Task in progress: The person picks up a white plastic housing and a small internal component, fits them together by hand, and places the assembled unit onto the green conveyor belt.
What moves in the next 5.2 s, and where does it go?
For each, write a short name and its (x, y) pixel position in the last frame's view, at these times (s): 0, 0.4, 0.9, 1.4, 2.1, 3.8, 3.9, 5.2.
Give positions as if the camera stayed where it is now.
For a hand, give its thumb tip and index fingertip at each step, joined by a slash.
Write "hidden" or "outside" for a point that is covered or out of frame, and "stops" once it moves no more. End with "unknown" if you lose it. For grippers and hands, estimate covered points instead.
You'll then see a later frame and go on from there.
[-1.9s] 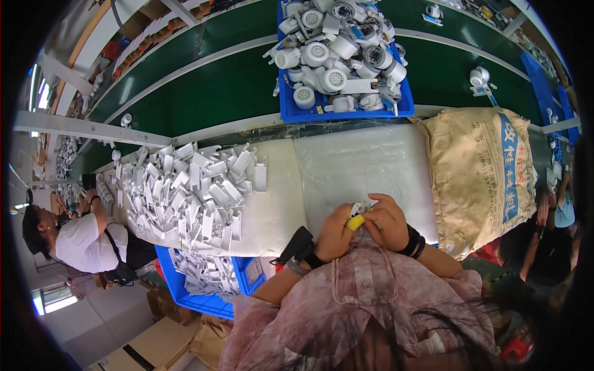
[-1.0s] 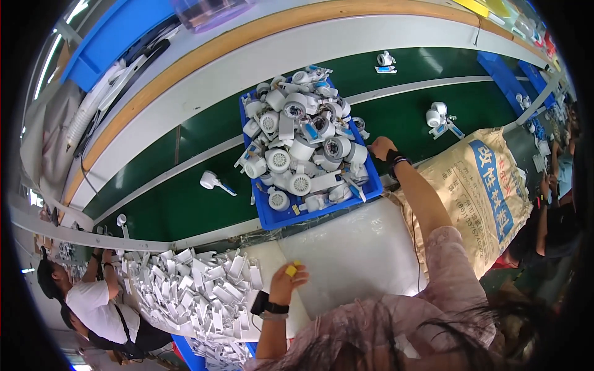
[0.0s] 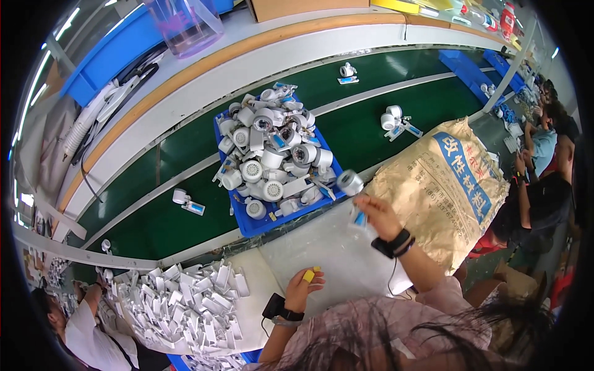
white mini fan housing with blue battery: (355, 195) (328, 300) (326, 302) (318, 294) (317, 290) (321, 287) (320, 285) (181, 211)
white mini fan housing with blue battery: (391, 126) (391, 126) (391, 126) (391, 126) (391, 126) (391, 126) (391, 126) (366, 152)
left hand: (310, 273)/(317, 269) (330, 287)/(334, 280) (326, 304)/(328, 290) (320, 291)/(320, 281) (322, 291)/(322, 275) (322, 287)/(324, 280) (321, 286)/(324, 281) (312, 277)/(315, 269)
right hand: (362, 205)/(358, 202) (335, 283)/(329, 275) (337, 294)/(331, 288) (339, 292)/(338, 288) (337, 285)/(334, 282) (333, 288)/(331, 285) (332, 288)/(330, 285) (375, 150)/(369, 153)

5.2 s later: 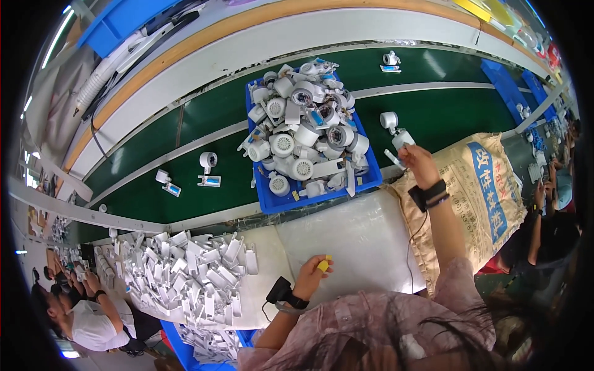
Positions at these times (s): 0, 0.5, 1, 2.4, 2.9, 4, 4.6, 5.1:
white mini fan housing with blue battery: (401, 147) (335, 281) (324, 305) (327, 294) (333, 294) (330, 288) (314, 278) (314, 266)
left hand: (324, 266)/(328, 258) (335, 271)/(332, 252) (332, 284)/(333, 265) (332, 289)/(335, 270) (335, 294)/(342, 277) (331, 282)/(335, 271) (293, 266)/(304, 263) (285, 262)/(293, 267)
right hand: (409, 145)/(402, 148) (353, 271)/(346, 277) (348, 292)/(339, 294) (348, 288)/(345, 287) (350, 285)/(349, 283) (339, 283)/(339, 280) (399, 114)/(410, 88) (399, 106)/(407, 83)

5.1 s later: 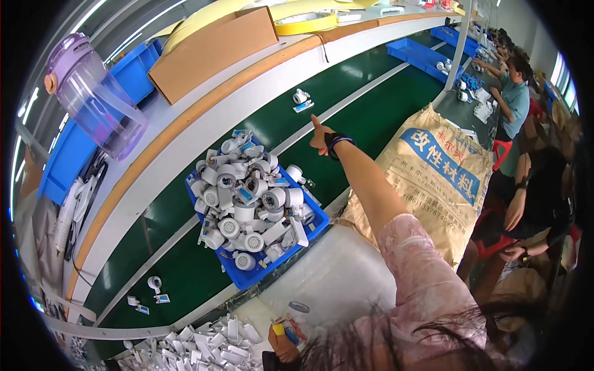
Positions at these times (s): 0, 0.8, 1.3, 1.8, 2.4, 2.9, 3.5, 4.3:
white mini fan housing with blue battery: (293, 321) (261, 315) (189, 270) stops
white mini fan housing with blue battery: (298, 177) (298, 177) (303, 177) (324, 192) (325, 341) (309, 336) (307, 343) (309, 344)
left hand: (276, 324)/(286, 326) (247, 319)/(257, 313) (203, 294)/(208, 289) (296, 312)/(295, 305) (343, 332)/(323, 310) (325, 329)/(312, 318) (319, 330)/(317, 316) (328, 334)/(324, 321)
right hand: (316, 142)/(316, 116) (323, 182)/(312, 179) (320, 187)/(318, 185) (323, 179)/(331, 184) (332, 320)/(334, 321) (339, 317)/(334, 315) (336, 320)/(331, 319) (337, 324)/(333, 325)

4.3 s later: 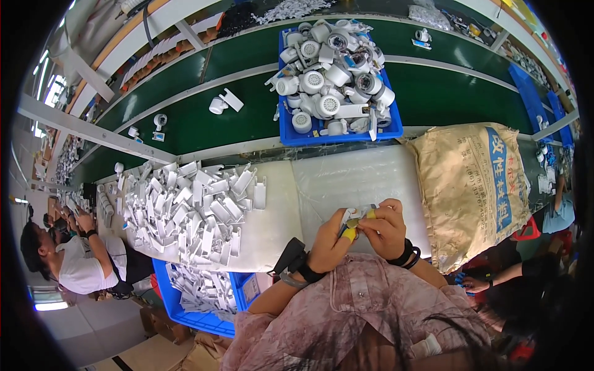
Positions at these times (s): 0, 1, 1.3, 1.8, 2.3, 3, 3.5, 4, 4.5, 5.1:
white mini fan housing with blue battery: (356, 215) (354, 216) (354, 211) (351, 200) (249, 130) (221, 85) stops
white mini fan housing with blue battery: (373, 122) (373, 122) (373, 122) (373, 122) (373, 122) (374, 145) (340, 208) (337, 220) (347, 206) (352, 208)
left hand: (349, 231)/(354, 215) (352, 231)/(355, 213) (355, 226)/(355, 211) (343, 218)/(347, 216) (252, 152)/(257, 148) (339, 205)/(345, 197) (350, 228)/(353, 221) (329, 231)/(330, 216) (334, 219)/(338, 205) (346, 225)/(349, 210)
right hand: (363, 226)/(363, 223) (361, 225)/(363, 221) (364, 223)/(365, 219) (356, 221)/(357, 217) (369, 154)/(376, 142) (392, 174)/(382, 170) (363, 210)/(355, 193) (359, 241)/(355, 235) (363, 214)/(363, 212) (360, 221)/(360, 218)

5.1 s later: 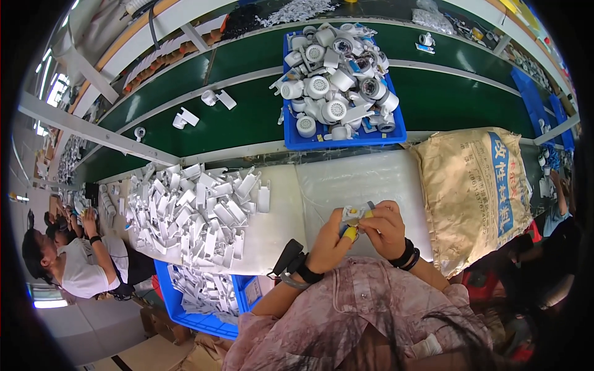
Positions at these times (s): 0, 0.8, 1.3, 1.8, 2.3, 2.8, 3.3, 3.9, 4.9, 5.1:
white mini fan housing with blue battery: (356, 214) (357, 217) (356, 216) (280, 171) (252, 85) stops
white mini fan housing with blue battery: (356, 112) (356, 112) (356, 112) (356, 112) (357, 109) (373, 163) (345, 206) (350, 215) (361, 211) (363, 211)
left hand: (350, 230)/(353, 215) (353, 233)/(354, 220) (349, 228)/(353, 220) (268, 174)/(276, 170) (315, 200)/(320, 196) (355, 205)/(347, 179) (345, 211)/(350, 193) (338, 207)/(342, 192) (351, 226)/(357, 215) (353, 228)/(359, 215)
right hand: (363, 226)/(363, 223) (364, 227)/(365, 224) (363, 227)/(363, 226) (369, 185)/(368, 176) (366, 109)/(364, 115) (372, 185)/(375, 190) (363, 219)/(347, 228) (363, 228)/(355, 230) (365, 223)/(366, 218) (366, 224)/(367, 219)

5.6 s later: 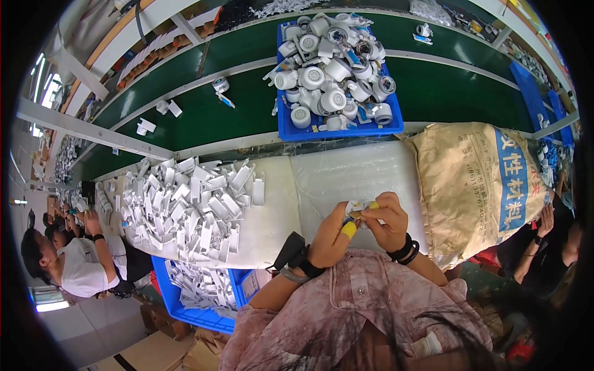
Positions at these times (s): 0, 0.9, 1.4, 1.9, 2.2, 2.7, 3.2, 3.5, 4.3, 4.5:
white mini fan housing with blue battery: (358, 209) (349, 206) (245, 123) (209, 104) stops
white mini fan housing with blue battery: (337, 122) (337, 122) (337, 122) (339, 122) (348, 119) (354, 194) (342, 207) (339, 201) (334, 196) (341, 196)
left hand: (351, 225)/(356, 211) (339, 205)/(346, 202) (246, 142)/(249, 136) (328, 212)/(334, 207) (329, 210)/(332, 200) (355, 208)/(354, 189) (335, 195)/(338, 185) (332, 198)/(334, 191) (333, 203)/(335, 192) (337, 208)/(339, 193)
right hand: (364, 219)/(364, 213) (358, 213)/(359, 206) (360, 171)/(359, 166) (352, 116)/(360, 116) (365, 119)/(372, 119) (367, 182)/(356, 183) (358, 222)/(352, 225) (361, 223)/(358, 224) (358, 206)/(364, 204) (359, 207)/(364, 201)

